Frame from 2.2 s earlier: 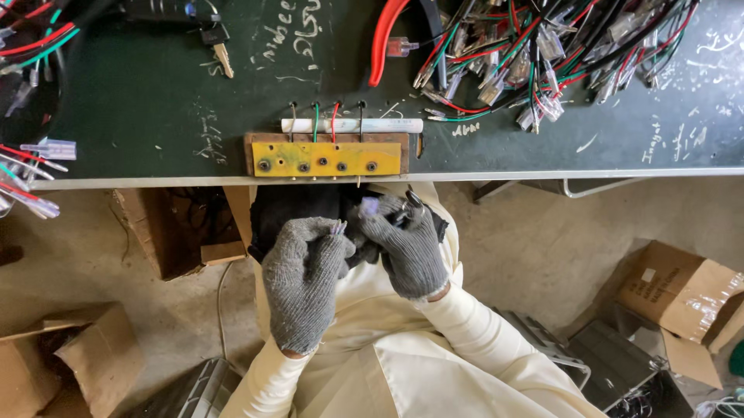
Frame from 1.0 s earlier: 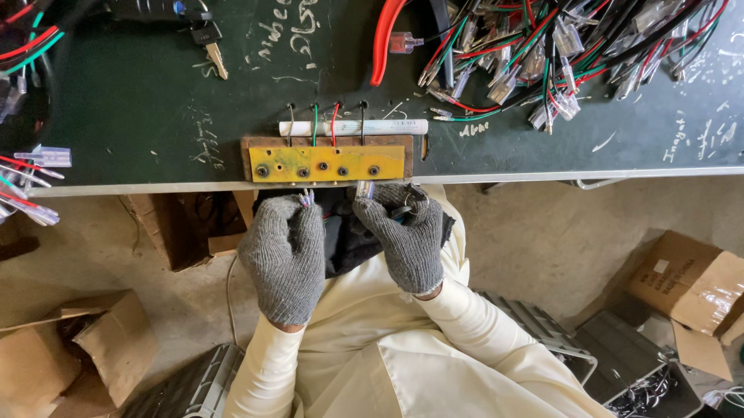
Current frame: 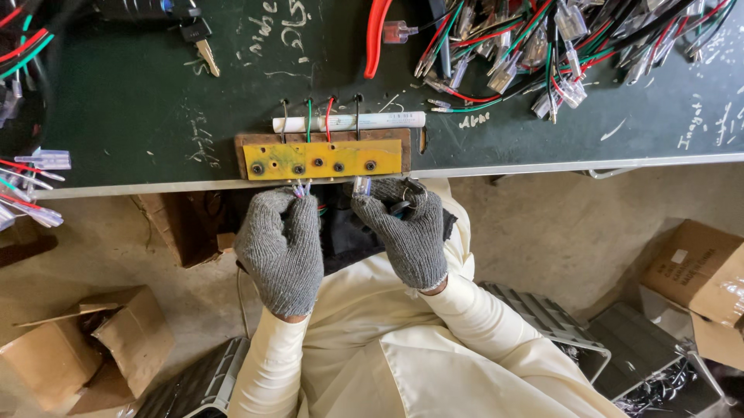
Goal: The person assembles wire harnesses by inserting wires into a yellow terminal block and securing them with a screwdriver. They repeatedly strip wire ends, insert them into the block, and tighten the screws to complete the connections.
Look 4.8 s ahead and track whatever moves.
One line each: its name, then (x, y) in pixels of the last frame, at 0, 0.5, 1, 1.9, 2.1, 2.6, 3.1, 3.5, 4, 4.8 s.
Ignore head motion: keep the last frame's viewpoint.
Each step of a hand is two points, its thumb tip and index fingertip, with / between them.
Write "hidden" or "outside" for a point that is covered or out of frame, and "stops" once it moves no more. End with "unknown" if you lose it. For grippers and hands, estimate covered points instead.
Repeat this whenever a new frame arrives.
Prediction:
black key switch wire harness: (393, 207) (393, 208) (395, 208) (394, 208) (395, 207) (395, 207) (394, 207) (397, 208) (402, 220) (358, 215)
left hand: (306, 196)/(297, 201) (306, 197)/(296, 199) (309, 195)/(300, 199) (296, 198)/(291, 213) (293, 197)/(287, 210) (287, 189)/(282, 201) (326, 209)/(314, 213) (333, 196)/(318, 215) (343, 190)/(325, 200) (372, 266)/(341, 270)
right hand: (357, 197)/(358, 188) (358, 200)/(358, 187) (359, 204)/(359, 189) (358, 203)/(358, 191) (359, 203)/(358, 191) (358, 202)/(358, 190) (356, 203)/(358, 191) (354, 198)/(355, 188) (367, 214)/(369, 203) (348, 277)/(346, 263)

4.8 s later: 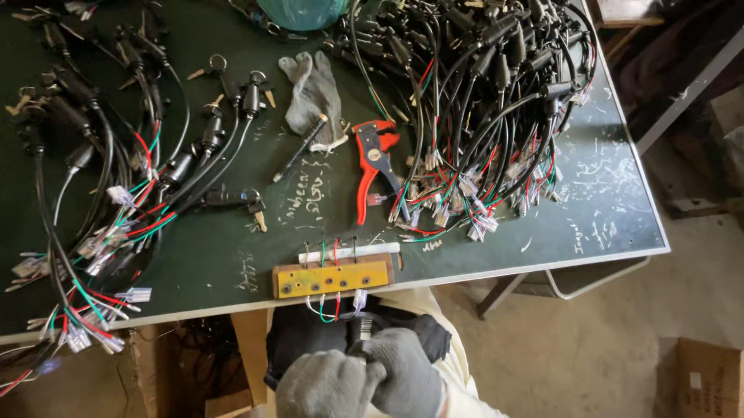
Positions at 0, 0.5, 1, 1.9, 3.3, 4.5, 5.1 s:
black key switch wire harness: (363, 325) (360, 323) (368, 354) (375, 327) hidden hidden hidden
black key switch wire harness: (232, 157) (232, 157) hidden hidden hidden (390, 290) (396, 402)
left hand: (378, 370)/(351, 377) (371, 376)/(352, 356) (323, 398)/(320, 382) (362, 389)/(358, 377) (431, 341)/(425, 310) (360, 302)/(368, 282) (311, 371)/(298, 348)
right hand: (358, 383)/(356, 369) (349, 379)/(348, 371) (360, 384)/(347, 379) (353, 391)/(352, 373) (475, 294)/(498, 255) (468, 297)/(441, 251) (427, 399)/(413, 417)

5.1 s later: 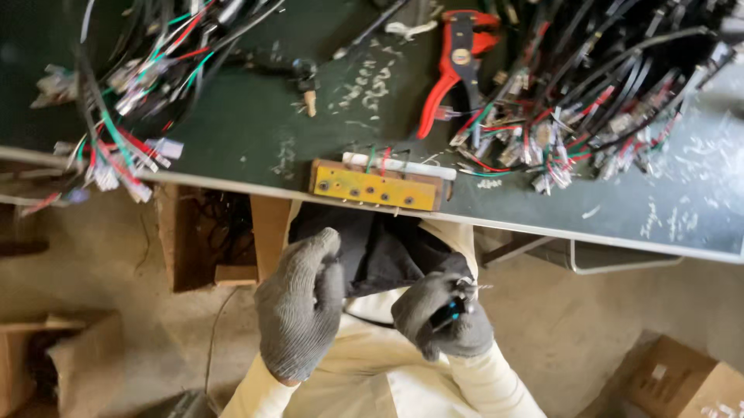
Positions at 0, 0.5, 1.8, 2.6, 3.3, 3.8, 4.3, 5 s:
black key switch wire harness: (413, 319) (409, 323) (404, 276) (408, 281) (411, 278) (410, 272) (371, 297) (415, 308)
left hand: (335, 268)/(329, 242) (340, 293)/(340, 288) (373, 288)/(371, 274) (375, 284)/(370, 282) (375, 278)/(372, 275) (376, 272)/(374, 269) (346, 256)/(349, 250) (364, 301)/(370, 287)
right hand: (450, 327)/(425, 338) (553, 313)/(516, 355) (380, 282)/(379, 269) (384, 289)/(388, 281) (387, 285)/(390, 278) (386, 281)/(388, 268) (381, 213)/(358, 174) (415, 305)/(402, 303)

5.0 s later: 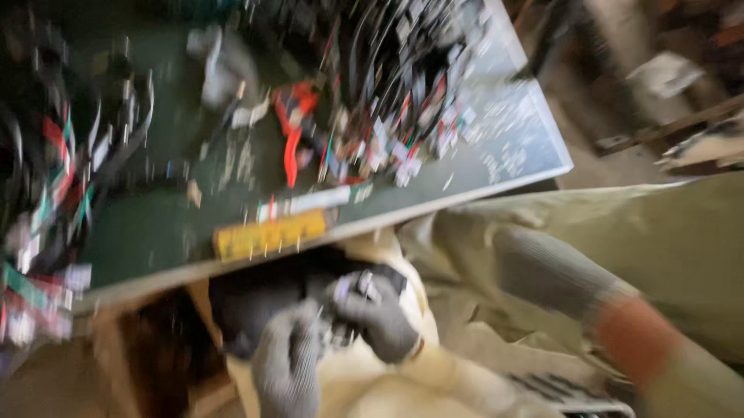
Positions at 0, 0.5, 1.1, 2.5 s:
black key switch wire harness: (346, 308) (328, 278) (324, 267) (326, 261)
left hand: (303, 323)/(303, 310) (284, 293)/(286, 292) (280, 286)/(279, 285) (270, 263)/(265, 271)
right hand: (341, 303)/(335, 310) (318, 273)/(311, 277) (309, 269)/(307, 277) (307, 267)/(311, 263)

